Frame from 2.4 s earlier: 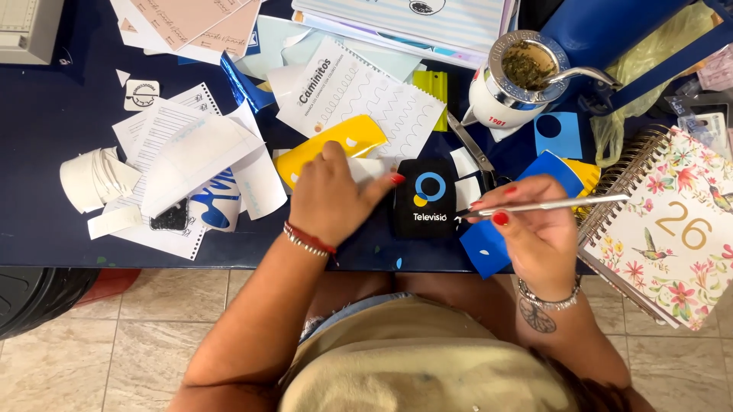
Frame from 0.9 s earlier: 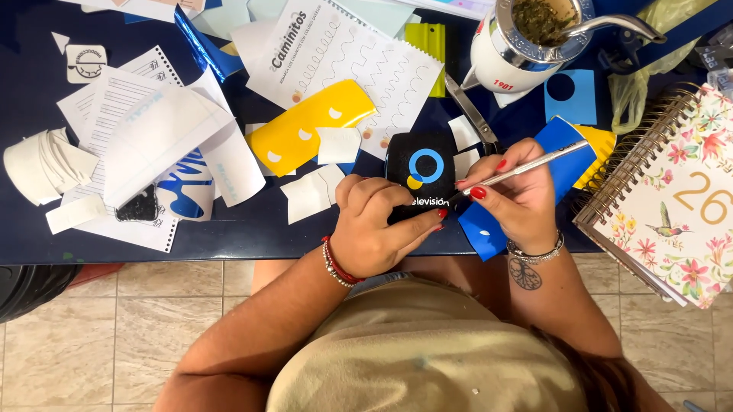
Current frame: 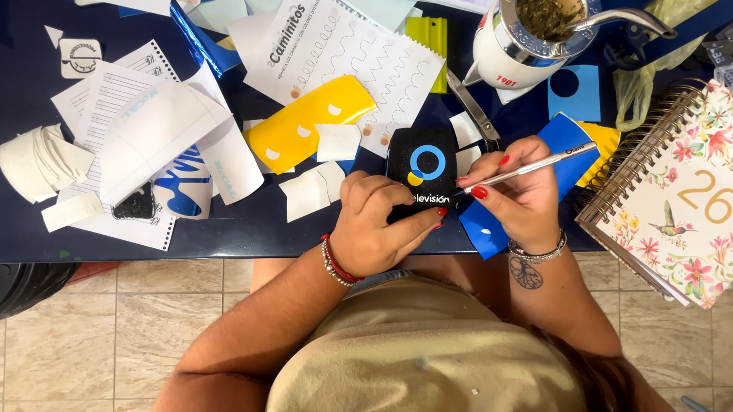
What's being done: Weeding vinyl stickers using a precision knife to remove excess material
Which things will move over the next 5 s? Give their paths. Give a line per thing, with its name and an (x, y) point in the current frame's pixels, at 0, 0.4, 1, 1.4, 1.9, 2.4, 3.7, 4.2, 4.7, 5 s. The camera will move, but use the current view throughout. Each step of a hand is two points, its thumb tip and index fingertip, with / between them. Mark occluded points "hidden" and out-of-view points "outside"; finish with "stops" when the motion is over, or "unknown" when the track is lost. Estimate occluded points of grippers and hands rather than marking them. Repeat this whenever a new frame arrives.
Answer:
silver precision knife: (527, 169) (528, 168) (527, 168) (526, 169) (526, 169) (528, 172) (529, 200) (529, 199) (535, 197) (525, 196)
right hand: (475, 188)/(508, 168) (475, 188)/(506, 165) (478, 189)/(508, 165) (476, 189)/(507, 165) (474, 189)/(506, 167) (475, 190)/(506, 169) (482, 194)/(511, 196) (480, 192)/(508, 195) (488, 191)/(512, 194) (479, 193)/(506, 193)

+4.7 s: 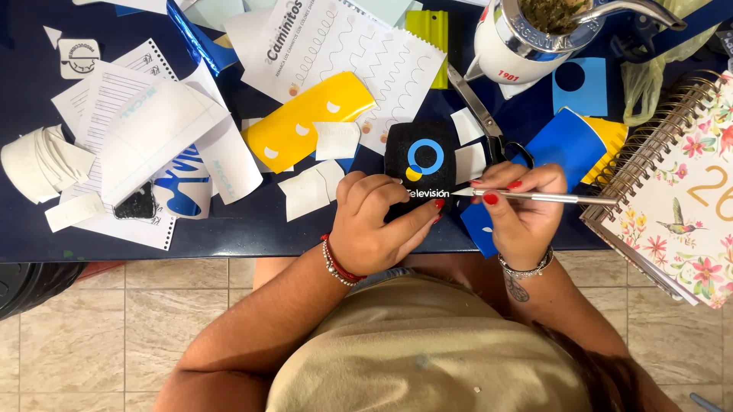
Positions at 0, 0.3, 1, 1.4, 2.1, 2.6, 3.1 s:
left hand: (432, 211)/(436, 206) (432, 212)/(436, 208) (431, 212)/(435, 207) (431, 212)/(435, 207) (433, 211)/(445, 196) (438, 222)/(447, 199) (439, 236)/(450, 212)
right hand: (488, 191)/(513, 193) (479, 193)/(507, 193) (483, 193)/(513, 196) (481, 193)/(511, 196) (479, 193)/(511, 197) (496, 188)/(523, 192) (504, 188)/(525, 190)

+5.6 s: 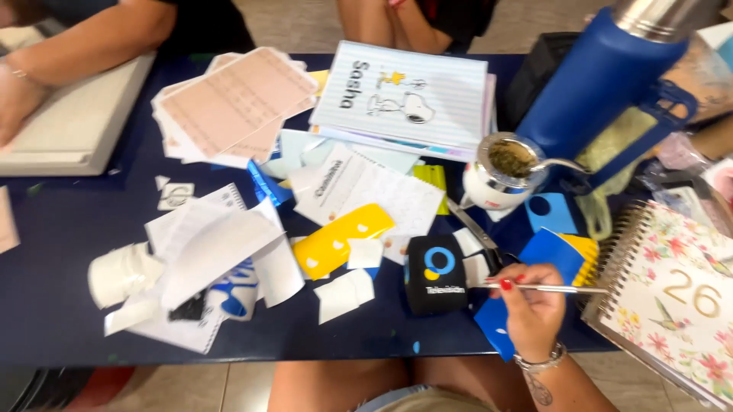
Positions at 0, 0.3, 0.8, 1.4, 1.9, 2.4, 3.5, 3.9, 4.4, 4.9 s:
silver precision knife: (545, 287) (539, 291) (539, 295) (546, 292) (548, 288) (555, 291) (519, 202) (514, 217) (510, 212) (508, 211)
small white vinyl sticker sheet: (364, 253) (364, 253) (364, 253) (366, 271) (365, 253) (367, 237) (434, 202) (438, 207) (440, 214) (440, 216)
left hand: (270, 353)/(251, 257) (350, 288)/(336, 263) (367, 262)/(340, 272) (359, 258)/(345, 277) (347, 249)/(349, 261) (348, 244)/(348, 235) (414, 212)/(415, 190) (425, 225)/(429, 206) (428, 227)/(434, 220) (424, 225)/(432, 219)
right hand: (505, 282)/(523, 283) (505, 285)/(522, 286) (503, 286)/(520, 288) (509, 280)/(522, 282) (514, 277)/(519, 278) (519, 283)/(529, 283) (481, 199)/(487, 196) (465, 213)/(473, 204) stops

